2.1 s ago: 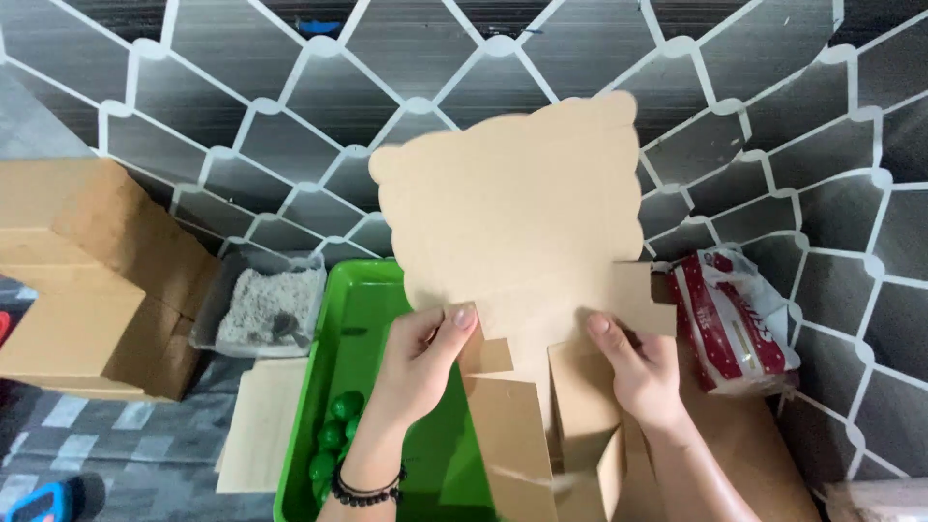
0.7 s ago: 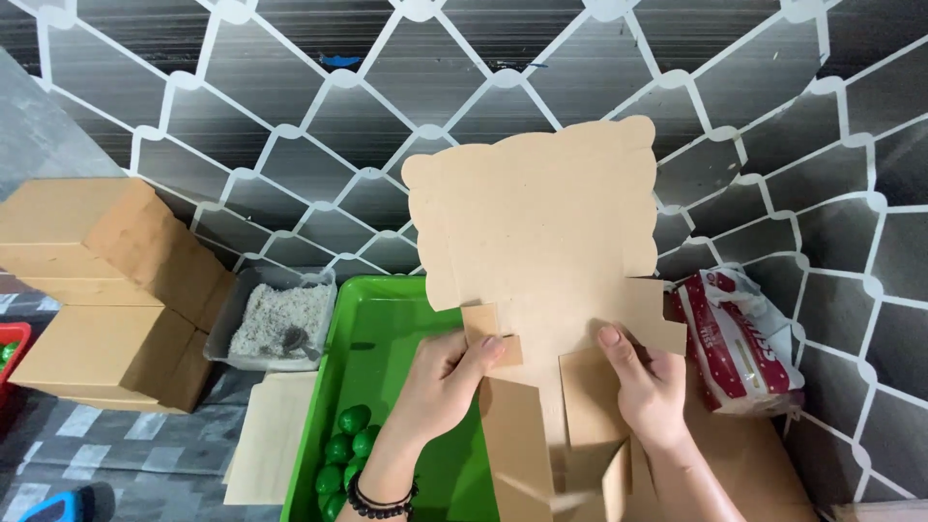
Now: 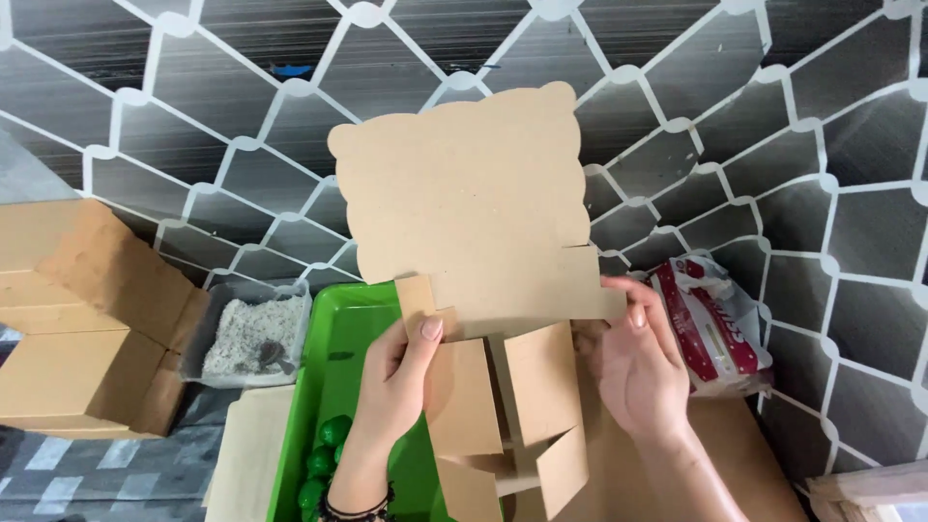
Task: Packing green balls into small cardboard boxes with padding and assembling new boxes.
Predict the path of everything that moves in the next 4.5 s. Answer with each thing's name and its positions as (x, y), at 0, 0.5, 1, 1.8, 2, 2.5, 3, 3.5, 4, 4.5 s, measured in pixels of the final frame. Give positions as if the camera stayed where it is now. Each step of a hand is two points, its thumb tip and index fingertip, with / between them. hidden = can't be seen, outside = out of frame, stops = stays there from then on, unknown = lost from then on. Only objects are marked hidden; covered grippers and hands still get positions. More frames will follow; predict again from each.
scalloped brown cardboard box blank: (486, 290) (502, 306) (510, 309) (523, 347) (522, 348) (506, 330) (521, 334) (524, 339) (514, 321) (530, 352)
left hand: (434, 322)/(404, 362) (462, 337)/(453, 367) (460, 340)/(448, 369) (472, 337)/(440, 376) (484, 345)/(437, 380) (449, 325)/(425, 368) (494, 359)/(444, 392) (474, 342)/(446, 381) (448, 336)/(428, 379) (479, 349)/(441, 397)
right hand: (635, 311)/(608, 287) (585, 329)/(573, 292) (591, 331)/(538, 333) (582, 323)/(613, 367) (577, 321)/(617, 362) (558, 346)/(602, 377) (584, 329)/(616, 366) (585, 323)/(620, 363) (565, 350)/(608, 381) (578, 334)/(616, 371)

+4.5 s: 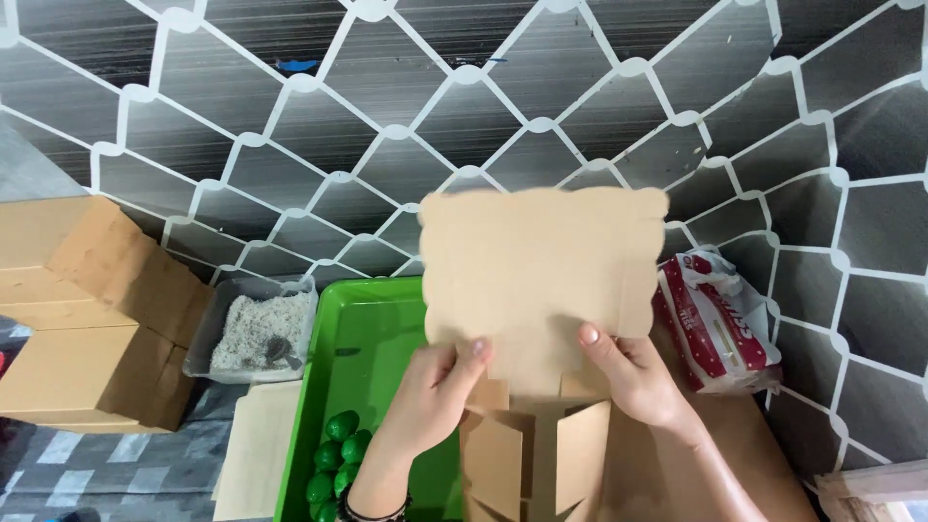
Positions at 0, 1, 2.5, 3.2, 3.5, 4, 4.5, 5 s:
scalloped brown cardboard box blank: (536, 348) (520, 363) (514, 372) (530, 360) (523, 352) (525, 353) (529, 350) (532, 358)
left hand: (485, 345)/(448, 393) (411, 327)/(460, 301) (428, 328)/(465, 296) (463, 322)/(439, 363) (451, 321)/(434, 366) (455, 324)/(457, 361) (459, 331)/(445, 371) (471, 336)/(452, 378)
right hand: (585, 330)/(623, 367) (566, 340)/(600, 374) (553, 353)/(592, 380) (581, 328)/(615, 365) (591, 311)/(588, 333) (582, 315)/(593, 259) (623, 330)/(577, 313) (590, 323)/(626, 361)

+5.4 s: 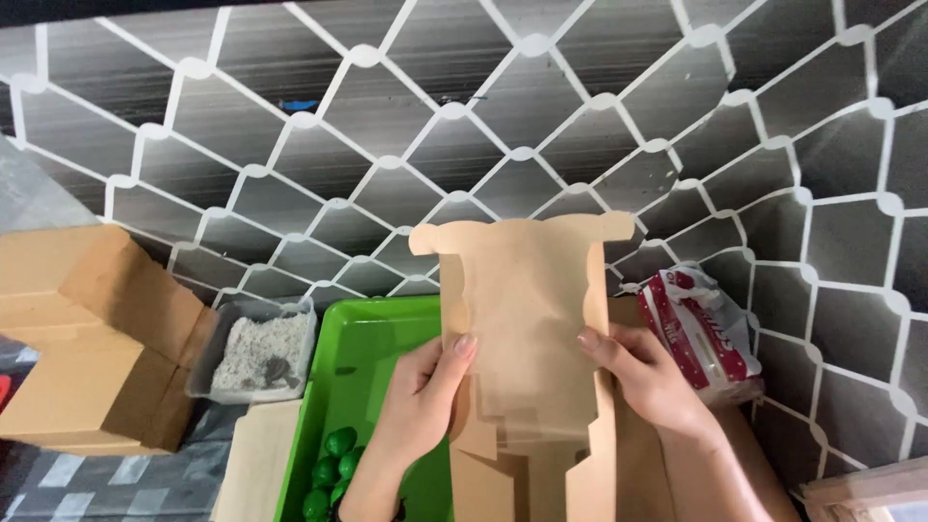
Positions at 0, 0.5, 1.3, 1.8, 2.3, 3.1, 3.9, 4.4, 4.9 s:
scalloped brown cardboard box blank: (528, 365) (533, 371) (546, 424) (543, 447) (545, 445) (520, 421) (516, 423) (520, 422) (514, 400)
left hand: (470, 341)/(437, 385) (474, 329)/(447, 369) (503, 329)/(498, 363) (504, 355)/(493, 386) (524, 342)/(514, 375) (474, 341)/(472, 365) (459, 324)/(444, 369) (460, 324)/(444, 370) (451, 327)/(454, 374)
right hand: (585, 331)/(620, 368) (582, 309)/(625, 349) (561, 322)/(553, 331) (567, 341)/(560, 353) (563, 337)/(561, 364) (556, 321)/(546, 348) (567, 319)/(573, 363) (569, 323)/(576, 368) (562, 333)/(577, 381)

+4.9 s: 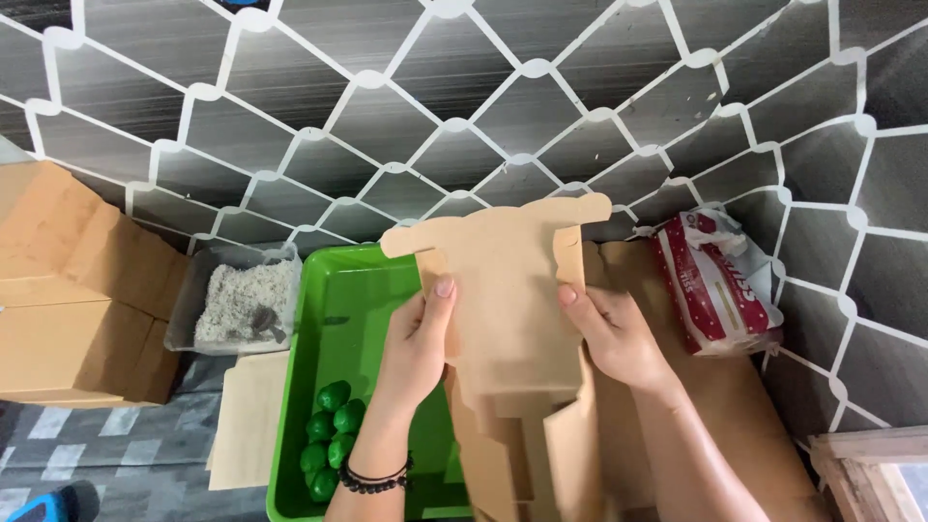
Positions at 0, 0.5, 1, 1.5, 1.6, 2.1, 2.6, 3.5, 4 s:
scalloped brown cardboard box blank: (516, 360) (524, 350) (519, 387) (519, 383) (518, 383) (508, 391) (499, 386) (518, 386) (512, 387)
left hand: (447, 282)/(451, 332) (476, 308)/(448, 374) (467, 298)/(442, 345) (403, 265)/(456, 269) (412, 271)/(454, 279) (440, 271)/(440, 300) (411, 272)/(422, 298) (438, 289)/(439, 327) (433, 283)/(442, 318)
right hand: (571, 286)/(585, 338) (582, 294)/(602, 346) (570, 292)/(589, 339) (574, 266)/(588, 311) (573, 264)/(586, 311) (569, 278)/(573, 350) (601, 266)/(564, 255) (578, 273)/(580, 332) (574, 276)/(588, 329)

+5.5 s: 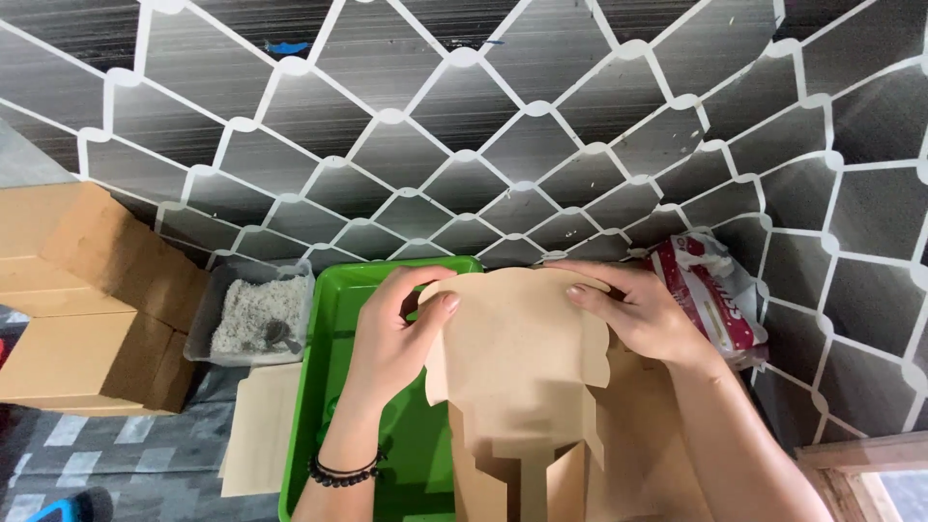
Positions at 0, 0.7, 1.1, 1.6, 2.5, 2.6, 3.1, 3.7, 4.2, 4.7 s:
scalloped brown cardboard box blank: (519, 389) (524, 404) (510, 408) (531, 408) (541, 410) (537, 406) (534, 406) (510, 402) (522, 395) (520, 365)
left hand: (451, 297)/(449, 274) (460, 295)/(454, 294) (472, 306)/(476, 292) (496, 312)/(501, 313) (496, 312)/(492, 323) (488, 311)/(482, 322) (492, 308)/(481, 319) (452, 294)/(450, 307) (462, 290)/(460, 303) (448, 285)/(445, 288)
right hand: (572, 287)/(549, 265) (581, 302)/(544, 294) (624, 269)/(591, 249) (545, 302)/(567, 326) (531, 302)/(566, 320) (534, 303)/(562, 317) (506, 303)/(515, 314) (583, 294)/(569, 306) (583, 293)/(626, 315) (597, 270)/(581, 234)

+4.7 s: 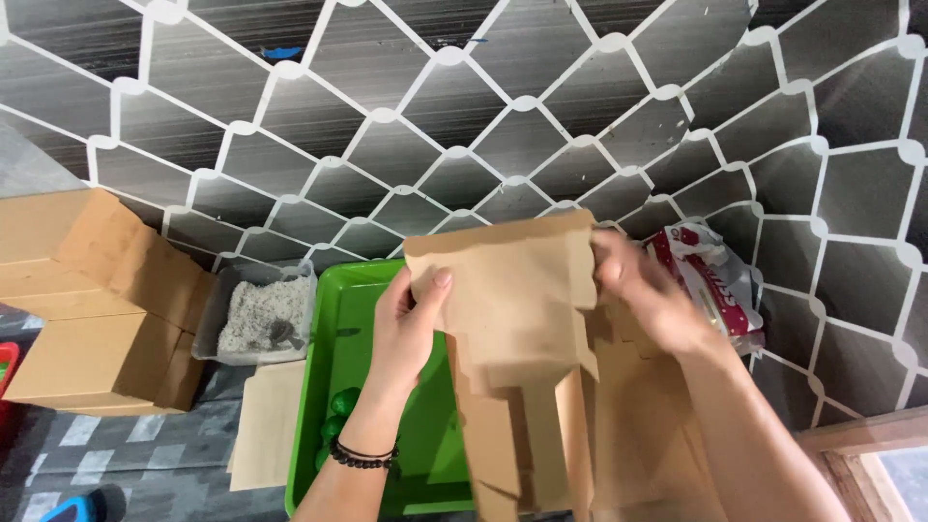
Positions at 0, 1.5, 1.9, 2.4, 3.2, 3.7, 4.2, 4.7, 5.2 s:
scalloped brown cardboard box blank: (516, 355) (521, 353) (522, 355) (533, 361) (552, 362) (555, 323) (546, 291) (545, 305) (547, 319)
left hand: (444, 278)/(442, 283) (466, 319)/(457, 314) (464, 317)/(461, 308) (459, 322)/(462, 302) (494, 309)/(495, 312) (496, 302)/(500, 289) (513, 327)/(506, 309) (499, 319)/(512, 337) (536, 332)/(528, 341)
right hand: (586, 257)/(572, 225) (562, 313)/(562, 315) (569, 315)/(558, 309) (592, 318)/(569, 312) (652, 302)/(588, 288) (613, 315)/(608, 292) (600, 316)/(602, 311) (581, 327)/(584, 328) (573, 332)/(584, 349)

